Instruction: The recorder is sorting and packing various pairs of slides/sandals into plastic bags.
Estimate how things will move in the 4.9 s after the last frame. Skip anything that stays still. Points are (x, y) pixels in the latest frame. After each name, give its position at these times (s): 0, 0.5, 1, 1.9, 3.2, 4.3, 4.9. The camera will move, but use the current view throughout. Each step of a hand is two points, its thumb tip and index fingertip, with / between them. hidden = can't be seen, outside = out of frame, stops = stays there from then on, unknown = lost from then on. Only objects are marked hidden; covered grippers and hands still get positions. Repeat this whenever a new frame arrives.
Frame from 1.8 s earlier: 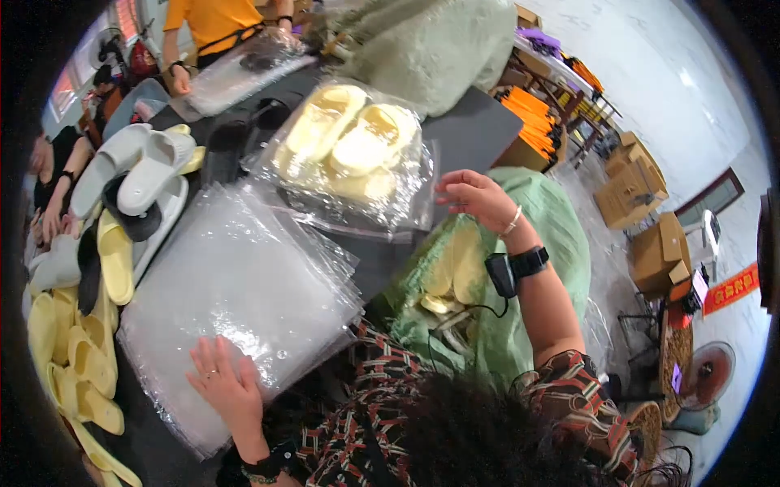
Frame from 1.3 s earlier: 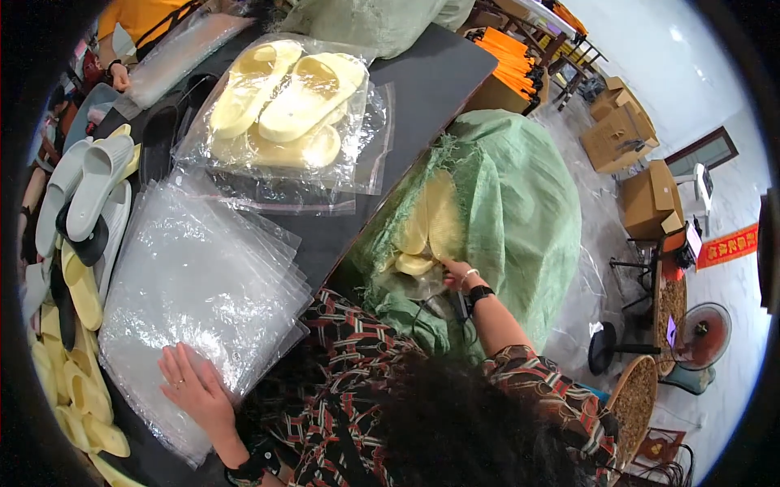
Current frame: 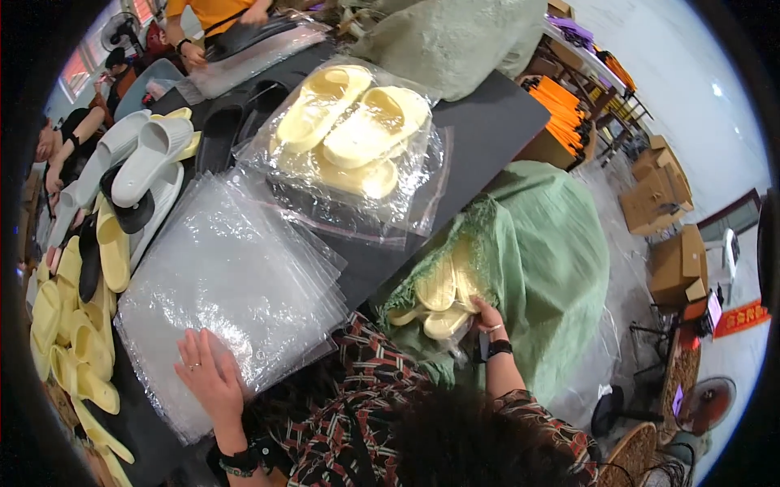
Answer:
pair of yellow ribbed slides: (451, 278) (544, 242) (584, 40) (527, 78) (179, 350) (205, 332) (186, 345)
pair of yellow ribbed slides: (446, 321) (528, 351) (433, 84) (362, 128) stops
clear plastic bag: (451, 280) (548, 246) (584, 50) (519, 88) (190, 349) (211, 322) (194, 337)
clear plastic bag: (447, 329) (540, 360) (425, 126) (354, 149) stops
left hand: (222, 358)/(201, 334) (222, 356)/(202, 332) (227, 356)/(202, 334) (225, 361)/(202, 338) (152, 413)/(159, 386) (114, 385)/(136, 377) (101, 384)/(112, 374)
right hand: (471, 297)/(465, 296) (612, 290)/(598, 286) (562, 119)/(558, 109) (540, 141)/(529, 126) (298, 309)/(246, 309) (239, 207)/(229, 188) (219, 196)/(214, 181)

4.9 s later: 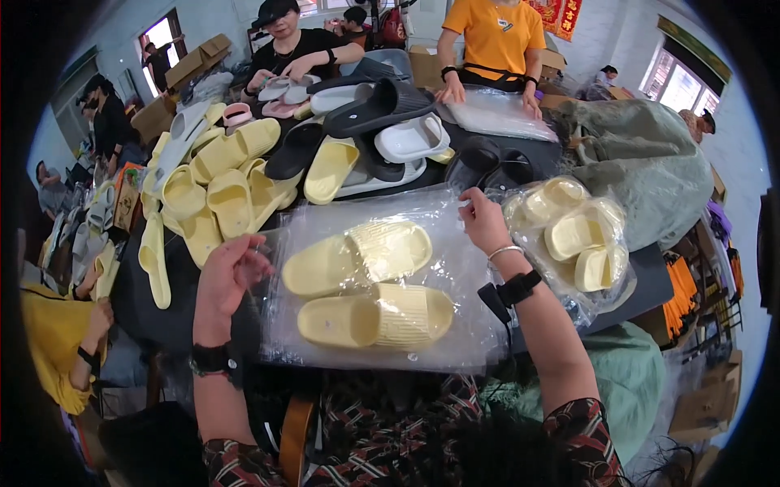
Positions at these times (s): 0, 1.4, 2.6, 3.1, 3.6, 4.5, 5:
pair of yellow ribbed slides: (368, 287) (365, 287) (162, 219) (423, 276) (357, 278) (364, 314) (190, 158)
left hand: (241, 239)/(260, 244) (362, 293)/(364, 271) (131, 235)/(125, 228) (432, 270)/(421, 256) (364, 269)/(355, 266) (365, 312)/(363, 307) (188, 146)/(187, 144)

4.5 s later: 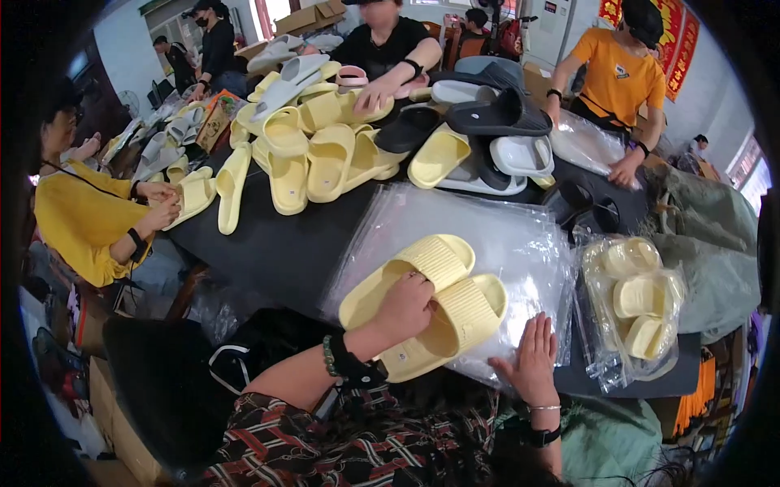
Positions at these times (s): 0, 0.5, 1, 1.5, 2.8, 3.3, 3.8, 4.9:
pair of yellow ribbed slides: (427, 304) (300, 99) (232, 121) (269, 155) (297, 159) stops
pair of yellow ribbed slides: (642, 310) (642, 310) (642, 310) (642, 310) (652, 308) (658, 301) (491, 287) (462, 294)
clear plastic bag: (635, 319) (635, 319) (635, 319) (635, 319) (634, 314) (649, 300) (482, 290) (450, 299)
left hand: (430, 302)/(430, 297) (303, 89)/(302, 87) (226, 106)/(218, 114) (274, 139)/(256, 137) (459, 336)/(463, 304) (462, 335)/(466, 302) (384, 279)/(394, 250) (357, 273)/(374, 280)

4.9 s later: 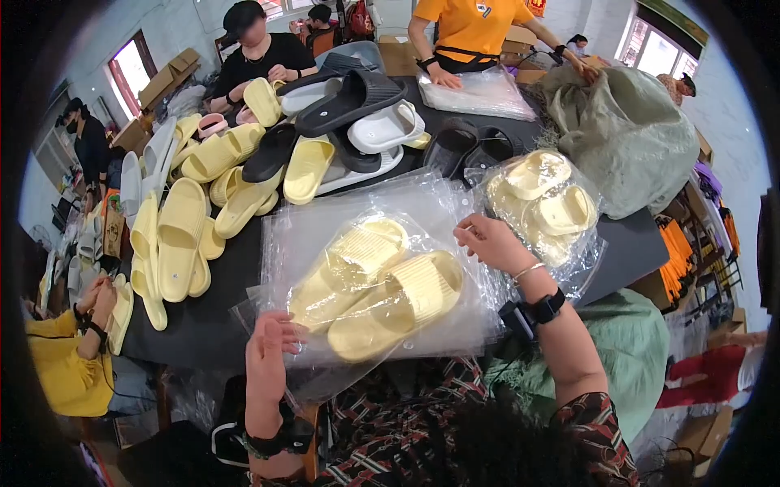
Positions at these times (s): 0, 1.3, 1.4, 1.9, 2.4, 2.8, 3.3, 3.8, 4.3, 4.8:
pair of yellow ribbed slides: (374, 289) (371, 276) (371, 276) (374, 278) (379, 276) (375, 276) (339, 285) (210, 290) (294, 220) (397, 253)
clear plastic bag: (366, 298) (367, 283) (366, 284) (371, 285) (374, 284) (369, 284) (371, 286) (368, 286) (385, 274) (385, 274)
left hand: (267, 317)/(290, 314) (247, 300)/(275, 298) (274, 319)/(287, 314) (272, 323)/(292, 320) (332, 307)/(345, 272) (362, 302)/(362, 263) (330, 286)/(332, 271) (194, 298)/(193, 280) (280, 234)/(282, 213) (405, 249)/(388, 246)
right hand: (458, 234)/(462, 234) (449, 219)/(460, 236) (452, 234)/(461, 246) (464, 274)/(458, 244) (468, 315)/(437, 239) (467, 314)/(436, 239) (462, 318)/(436, 239) (466, 315)/(440, 238) (430, 317)/(451, 255) (438, 318)/(458, 268)

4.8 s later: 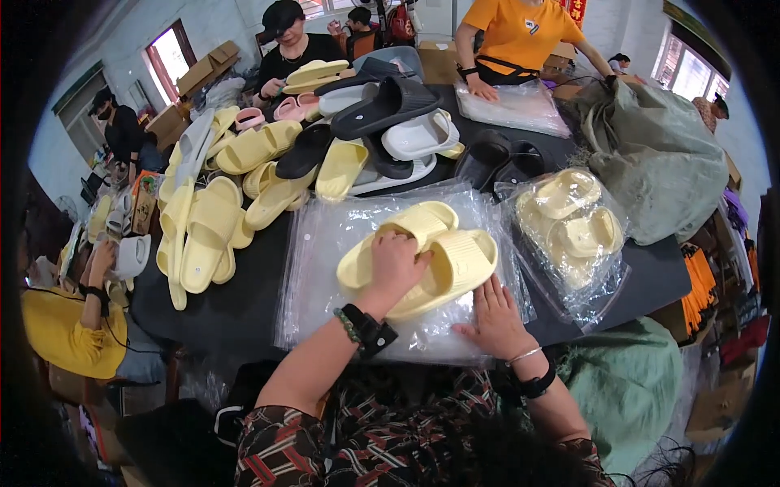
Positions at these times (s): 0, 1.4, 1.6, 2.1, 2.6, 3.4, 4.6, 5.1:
pair of yellow ribbed slides: (420, 259) (414, 239) (416, 233) (391, 256) (384, 263) (371, 257) (341, 251) (297, 259)
left hand: (429, 256)/(413, 252) (406, 235)/(394, 228) (410, 228)/(399, 224) (361, 264)/(355, 255) (347, 274)/(334, 274) (324, 272)/(312, 274) (270, 276)/(263, 285) (259, 279)/(256, 280)
right hand: (454, 328)/(479, 281) (435, 342)/(462, 279) stops

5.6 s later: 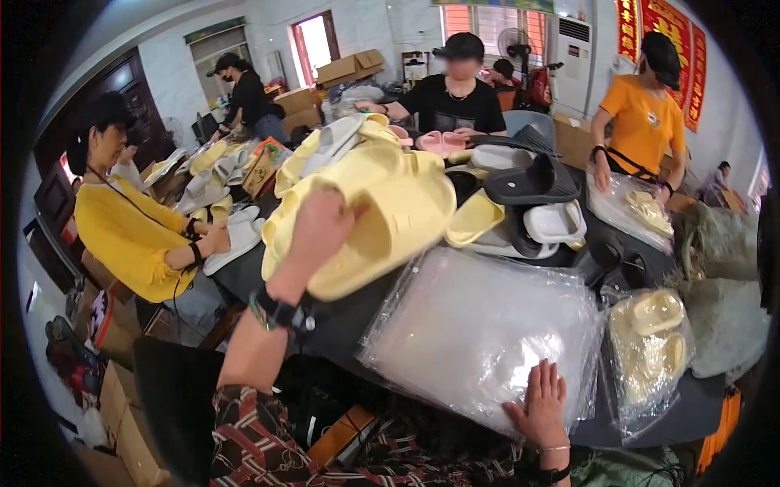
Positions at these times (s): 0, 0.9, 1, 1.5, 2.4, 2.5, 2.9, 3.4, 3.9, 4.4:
pair of yellow slides in a clear bag: (658, 332) (658, 332) (658, 332) (658, 332) (655, 329) (660, 332) (636, 323) (520, 297) (491, 362) (503, 351)
pair of yellow ribbed slides: (363, 219) (329, 185) stops
left hand: (358, 208)/(337, 213) (407, 268)/(404, 240) (421, 292)/(422, 265) (490, 385)/(500, 359) (493, 384)/(499, 358) (495, 384)/(500, 358) (492, 374)/(500, 343) (453, 308)/(495, 315) (429, 322)/(467, 332) (444, 331)/(467, 333)
right hand: (504, 406)/(540, 367) (515, 396)/(539, 370) (518, 395)/(539, 371) (543, 403)/(560, 374) (670, 333)/(670, 337) (702, 299)/(697, 308) (721, 230)/(709, 236) (612, 225)/(599, 238) (522, 340)/(532, 318) (547, 395)/(570, 357)

